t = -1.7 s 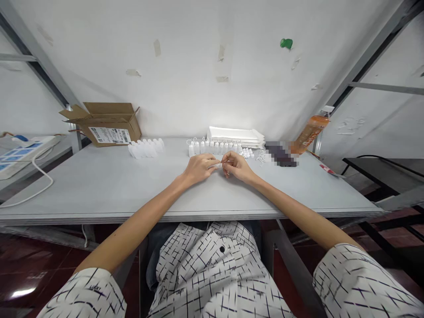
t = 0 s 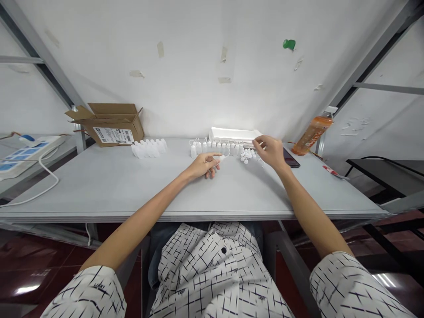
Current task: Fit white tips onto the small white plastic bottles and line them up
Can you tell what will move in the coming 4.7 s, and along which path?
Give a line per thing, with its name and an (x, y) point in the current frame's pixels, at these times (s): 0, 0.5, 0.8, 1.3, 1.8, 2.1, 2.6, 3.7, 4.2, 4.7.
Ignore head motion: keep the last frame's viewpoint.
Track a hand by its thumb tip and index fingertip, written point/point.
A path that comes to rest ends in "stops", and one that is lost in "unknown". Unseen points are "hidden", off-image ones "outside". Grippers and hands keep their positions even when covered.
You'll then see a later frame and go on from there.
small white plastic bottle: (217, 159) (211, 158) (210, 154) (211, 160) (216, 163) (216, 165) stops
small white bottle cap: hidden (254, 153) (262, 147) (228, 154) (221, 161) (220, 164) stops
small white dropper tip: (223, 157) (216, 156) (214, 151) (214, 158) hidden hidden hidden hidden hidden hidden
left hand: (222, 160)/(222, 157) (214, 158)/(217, 156) (215, 148)/(209, 158) (219, 163)/(213, 166) (219, 167)/(216, 170) stops
right hand: (254, 141)/(253, 144) (257, 154)/(254, 155) (258, 148)/(254, 148) (233, 152)/(231, 155) (225, 160)/(223, 162) (224, 163)/(221, 165) (220, 167)/(220, 166) (221, 167)/(220, 166) (220, 165)/(223, 172) (219, 168)/(220, 169)

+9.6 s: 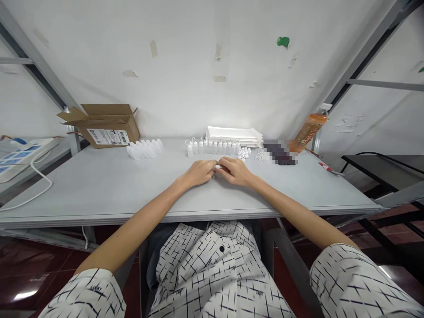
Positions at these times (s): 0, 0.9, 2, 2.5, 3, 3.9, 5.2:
small white plastic bottle: (215, 167) (207, 155) (214, 157) (214, 158) (214, 158) (214, 160) (215, 166)
small white bottle cap: (218, 166) (210, 151) (219, 154) (219, 155) (219, 155) (219, 158) (218, 165)
left hand: (212, 169)/(214, 170) (215, 153)/(212, 158) (219, 155)/(220, 160) (218, 155)/(219, 161) (218, 155)/(219, 161) (217, 158)/(216, 164) (216, 167)/(213, 167)
right hand: (217, 168)/(219, 170) (214, 168)/(217, 167) (223, 153)/(221, 156) (223, 154)/(221, 157) (222, 154)/(221, 157) (222, 157)/(221, 161) (222, 166)/(220, 171)

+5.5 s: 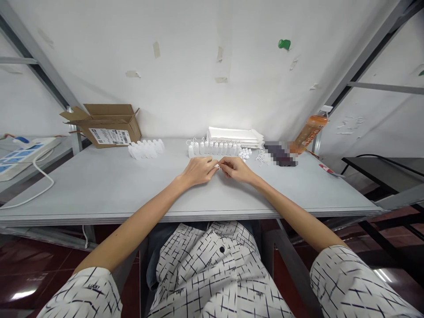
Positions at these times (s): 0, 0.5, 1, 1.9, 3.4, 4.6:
small white plastic bottle: (216, 165) (215, 160) (215, 157) (217, 155) (195, 150) (196, 152)
small white bottle cap: (219, 164) (219, 159) (220, 157) (222, 154) (195, 143) (196, 145)
left hand: (217, 167)/(213, 167) (216, 160)/(216, 157) (214, 159)/(216, 156) (218, 156)/(219, 161) (176, 135)/(175, 146) (149, 153)/(152, 146)
right hand: (222, 166)/(220, 171) (223, 161)/(218, 161) (224, 157)/(220, 158) (226, 150)/(226, 154) (200, 144)/(197, 147) (261, 130)/(259, 134)

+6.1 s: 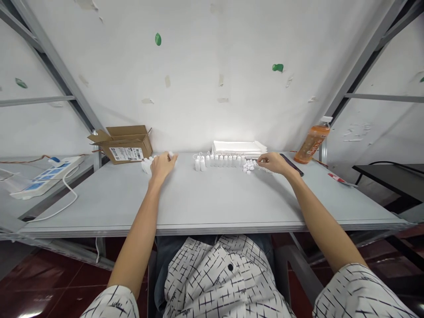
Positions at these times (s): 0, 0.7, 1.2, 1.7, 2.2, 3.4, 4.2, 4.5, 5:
small white plastic bottle: (170, 155) (222, 177) (219, 178) (220, 179) (221, 179) (223, 179) (220, 180) stops
small white dropper tip: (258, 162) (227, 172) (225, 176) (226, 178) (226, 177) (227, 178) (224, 178) stops
left hand: (176, 155)/(172, 162) (225, 181)/(217, 184) (225, 180)/(216, 186) (225, 179)/(217, 187) (227, 181)/(217, 187) (226, 178)/(224, 187) (226, 182)/(223, 184) (225, 174)/(224, 181) (223, 180)/(224, 184)
right hand: (260, 164)/(259, 166) (229, 173)/(227, 174) (227, 175)/(222, 176) (227, 178)/(221, 173) (227, 178)/(221, 174) (229, 182)/(223, 182) (224, 179)/(222, 179) (224, 175)/(224, 174) (223, 178)/(222, 178)

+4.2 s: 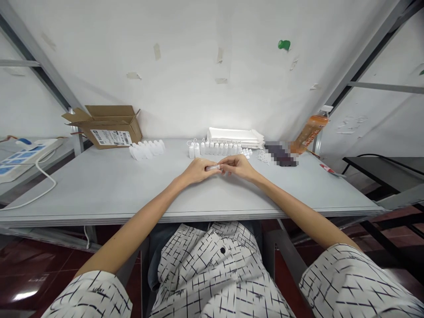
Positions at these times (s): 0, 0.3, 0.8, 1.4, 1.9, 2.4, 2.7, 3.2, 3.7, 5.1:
small white plastic bottle: (215, 168) (215, 163) (215, 165) (216, 166) (217, 162) (217, 163) (217, 163) (216, 160) (217, 162) (206, 158)
small white dropper tip: (219, 166) (221, 162) (219, 164) (219, 164) (221, 160) (221, 162) (219, 163) (219, 159) (220, 161) (212, 159)
left hand: (221, 171)/(218, 172) (220, 163)/(219, 169) (218, 168)/(219, 173) (217, 168)/(217, 170) (216, 164)/(219, 159) (217, 164)/(219, 163) (217, 165)/(218, 164) (217, 161)/(220, 159) (217, 164)/(221, 160) (214, 159)/(206, 163)
right hand: (219, 167)/(217, 167) (220, 163)/(219, 162) (219, 167)/(217, 166) (220, 165)/(222, 165) (221, 160)/(221, 159) (219, 163)/(218, 162) (220, 163)/(221, 163) (220, 159)/(218, 159) (219, 160)/(220, 161) (247, 159)/(243, 163)

